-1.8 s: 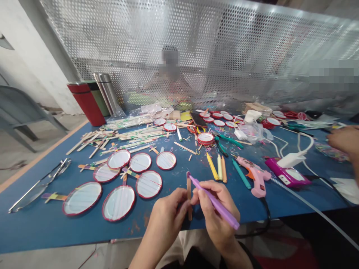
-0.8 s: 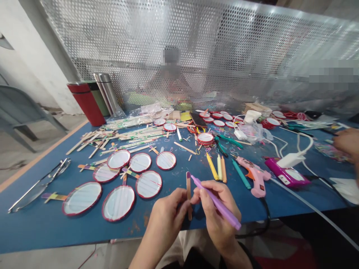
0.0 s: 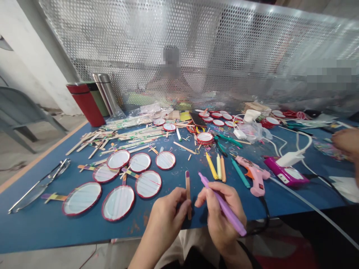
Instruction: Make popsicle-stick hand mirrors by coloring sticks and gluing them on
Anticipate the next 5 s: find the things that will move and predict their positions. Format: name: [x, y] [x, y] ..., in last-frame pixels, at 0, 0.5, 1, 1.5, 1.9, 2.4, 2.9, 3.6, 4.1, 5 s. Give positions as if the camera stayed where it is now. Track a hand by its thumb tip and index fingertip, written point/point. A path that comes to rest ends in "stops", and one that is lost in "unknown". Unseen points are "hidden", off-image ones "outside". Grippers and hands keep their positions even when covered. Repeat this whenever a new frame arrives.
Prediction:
purple marker: [222, 203] [205, 176] [203, 172] stops
orange marker: [223, 169] [223, 169] [223, 173] [222, 175] [235, 187] [224, 192] [224, 178] stops
teal marker: [241, 173] [241, 173] [241, 173] [241, 173] [241, 173] [241, 173] [235, 180] [225, 193] [221, 213] [214, 207]
right hand: [208, 191]/[208, 188] [209, 174]/[200, 168] [224, 168]/[219, 167] [224, 168]/[223, 174] [226, 175]/[227, 181] [217, 185]/[212, 178] [242, 169]/[236, 164] [226, 186]/[218, 176] [206, 199]/[202, 200] [201, 196]/[197, 194]

